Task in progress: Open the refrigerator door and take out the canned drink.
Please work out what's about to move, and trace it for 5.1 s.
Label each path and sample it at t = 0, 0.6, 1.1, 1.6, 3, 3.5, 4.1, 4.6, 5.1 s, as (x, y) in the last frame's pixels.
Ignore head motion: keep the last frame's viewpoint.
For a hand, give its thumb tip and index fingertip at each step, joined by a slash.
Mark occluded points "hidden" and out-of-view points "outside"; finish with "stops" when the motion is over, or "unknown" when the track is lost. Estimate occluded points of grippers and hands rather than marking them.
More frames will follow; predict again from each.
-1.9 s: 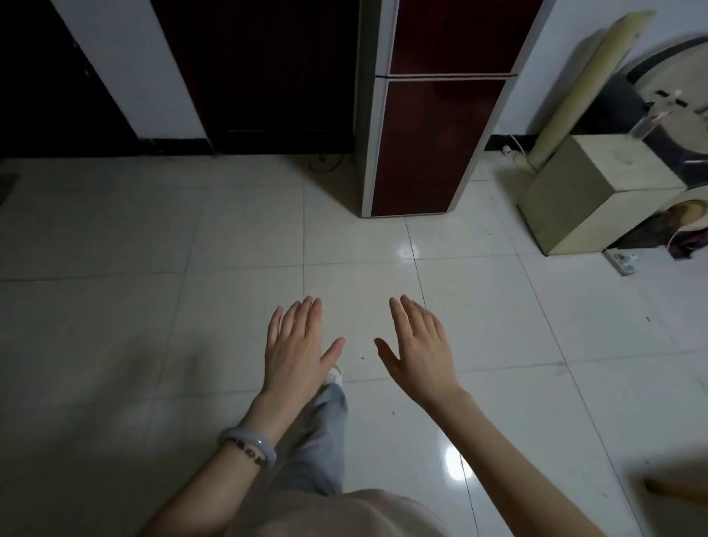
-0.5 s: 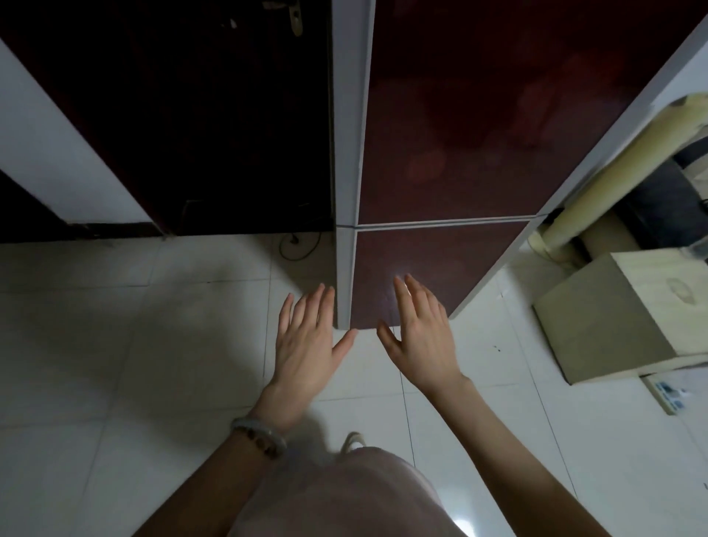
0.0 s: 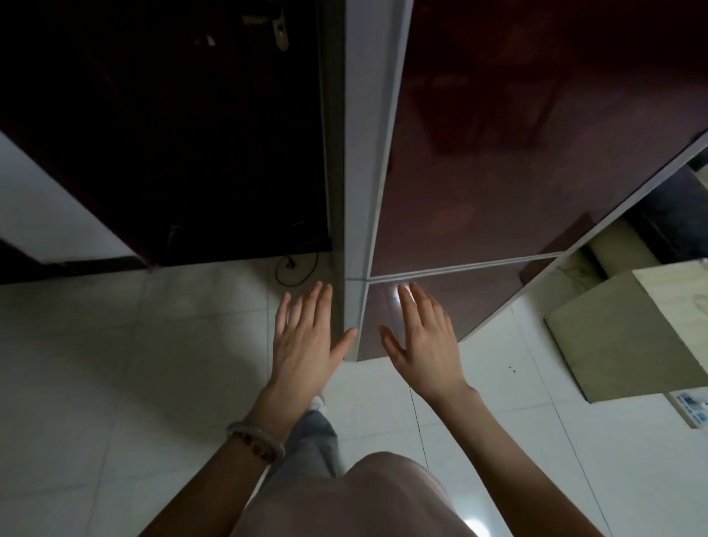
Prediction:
dark red upper refrigerator door: (509, 122) (509, 122) (509, 122) (612, 42) outside outside outside outside outside
left hand: (353, 327)/(322, 294) (326, 249)/(312, 217) (350, 161)/(327, 127) (356, 97)/(346, 69) outside outside outside outside outside
right hand: (383, 324)/(404, 291) (353, 262)/(384, 234) (374, 151)/(407, 107) (375, 132)/(397, 51) (636, 426)/outside outside outside outside outside

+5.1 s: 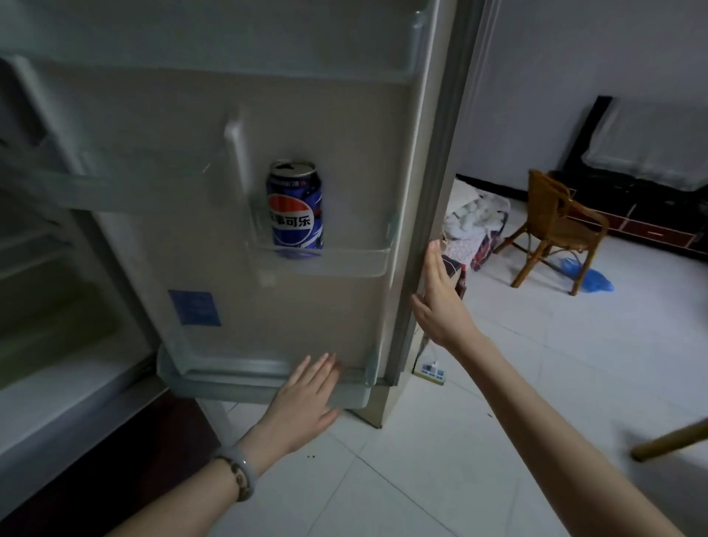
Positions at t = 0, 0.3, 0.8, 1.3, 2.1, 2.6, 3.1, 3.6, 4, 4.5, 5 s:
dark red upper refrigerator door: (254, 183) (256, 170) (249, 156) (250, 155) (259, 157) stops
blue Pepsi can: (295, 209) (295, 209) (295, 209) (295, 209) (295, 209) (310, 184) (321, 161) (311, 268) (297, 303) (339, 303) (413, 310)
left hand: (338, 414)/(327, 383) (343, 397)/(327, 367) (354, 366)/(340, 325) (354, 360)/(340, 321) (320, 161)/(281, 127) (334, 175)/(304, 158) (352, 149)/(316, 123) (341, 271)/(306, 233) (324, 309)/(293, 265) (394, 297)/(344, 269) (485, 292)/(429, 280)
right hand: (416, 292)/(431, 240) (413, 282)/(422, 233) (408, 257)/(405, 213) (408, 253)/(402, 208) (360, 182)/(355, 135) (351, 189)/(325, 175) (372, 187)/(351, 160) (386, 296)/(339, 283) (378, 324)/(329, 312) (419, 304)/(372, 305) (486, 298)/(441, 303)

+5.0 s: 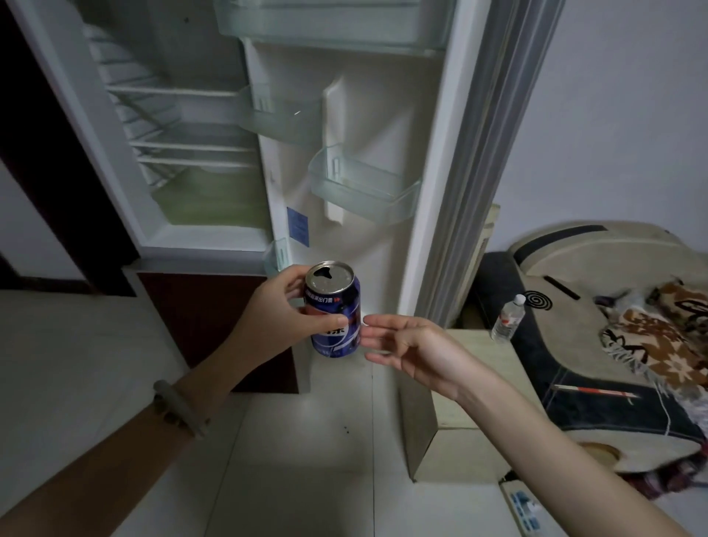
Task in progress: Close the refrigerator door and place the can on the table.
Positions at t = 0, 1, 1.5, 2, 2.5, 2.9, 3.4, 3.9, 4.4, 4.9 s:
dark red upper refrigerator door: (365, 150) (371, 140) (371, 139) (346, 160) (216, 194) (145, 163) (63, 135) (40, 114) (49, 94) (56, 86)
blue Pepsi can: (333, 310) (353, 280) (338, 291) (291, 317) (149, 360) outside outside outside outside outside
left hand: (348, 325)/(328, 278) (369, 295)/(349, 247) (354, 303)/(330, 256) (308, 345)/(289, 280) (168, 376)/(129, 318) (0, 372)/outside outside outside outside outside
right hand: (396, 359)/(360, 325) (464, 257)/(489, 212) (450, 260)/(486, 211) (397, 310)/(407, 254) (258, 336)/(217, 292) (104, 323)/(71, 289) (1, 275)/outside outside (26, 193)/(6, 166) (57, 174)/(44, 150)

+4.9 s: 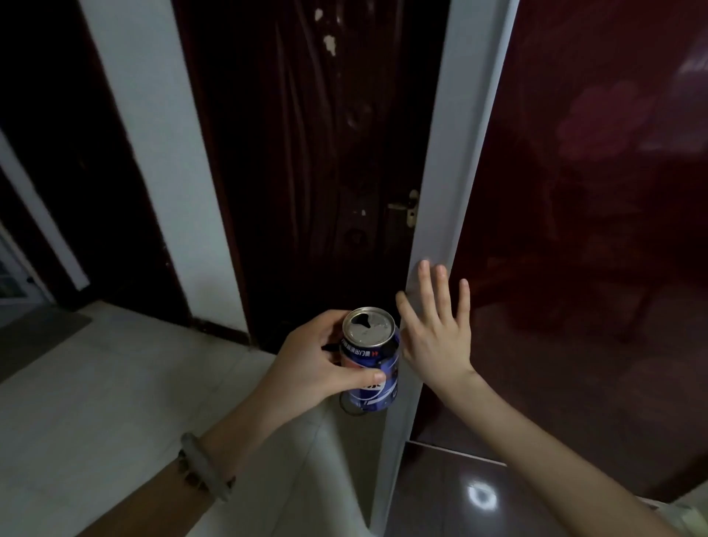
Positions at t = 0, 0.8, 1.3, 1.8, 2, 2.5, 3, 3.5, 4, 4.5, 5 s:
dark red upper refrigerator door: (575, 233) (531, 235) stops
blue Pepsi can: (370, 359) (384, 320) (510, 499) hidden hidden hidden hidden hidden hidden hidden hidden
left hand: (381, 379)/(371, 322) (379, 339)/(397, 296) (484, 528)/(544, 470) unknown
right hand: (411, 325)/(408, 290) (428, 359)/(425, 316) outside unknown

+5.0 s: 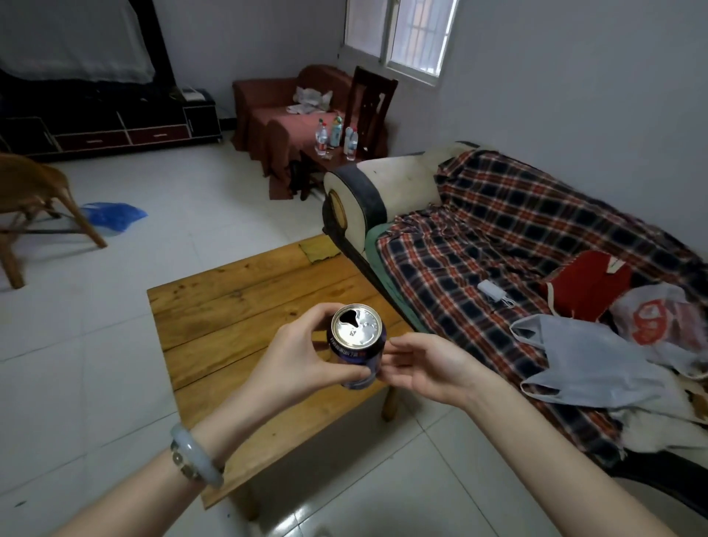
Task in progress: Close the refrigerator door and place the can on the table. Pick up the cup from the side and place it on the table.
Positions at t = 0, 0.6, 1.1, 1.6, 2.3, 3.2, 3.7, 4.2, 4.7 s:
blue Pepsi can: (356, 345) (308, 257) (298, 278) (290, 315) (287, 316) hidden hidden hidden hidden
left hand: (372, 373)/(357, 308) (323, 273)/(304, 244) (310, 285)/(289, 269) (302, 321)/(282, 309) (297, 326)/(267, 311) (206, 344)/(145, 339) outside unknown
right hand: (386, 347)/(373, 354) (325, 270)/(317, 271) (316, 289)/(305, 289) (308, 321)/(297, 318) (304, 311)/(292, 310) (235, 297)/(193, 283) (81, 509)/outside outside unknown

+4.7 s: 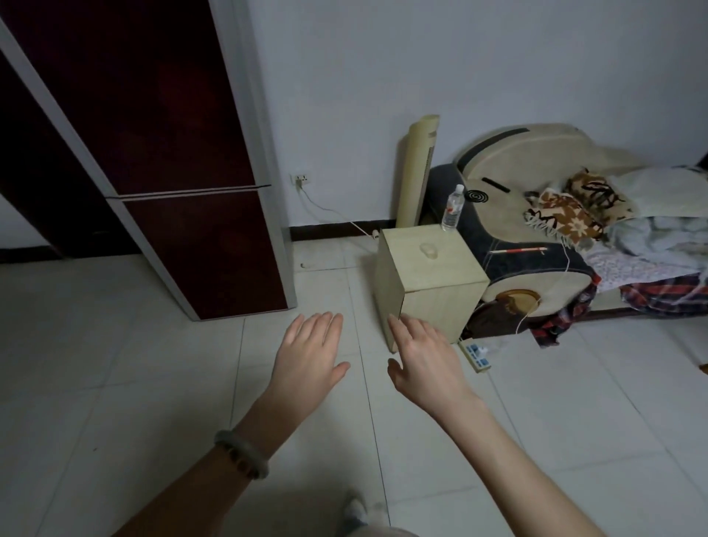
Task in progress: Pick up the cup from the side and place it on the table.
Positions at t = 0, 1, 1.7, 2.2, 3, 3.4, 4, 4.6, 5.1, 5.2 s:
clear plastic cup: (429, 250) (429, 250) (429, 250) (429, 250) (429, 250) (453, 206) (488, 207) (460, 307) (423, 497) outside
left hand: (342, 376)/(331, 325) (322, 211)/(326, 183) (386, 199)/(397, 182) (422, 214)/(432, 201) (432, 238)/(443, 231) (446, 191)/(459, 182) (466, 185)/(492, 177) (427, 269)/(465, 268) (376, 428)/(432, 460) (378, 485)/outside
right hand: (400, 377)/(398, 332) (348, 206)/(356, 191) (414, 208)/(428, 198) (441, 231)/(456, 227) (437, 247)/(447, 243) (449, 203)/(459, 199) (459, 201)/(479, 197) (411, 287)/(444, 294) (356, 452)/(398, 470) (353, 509)/outside

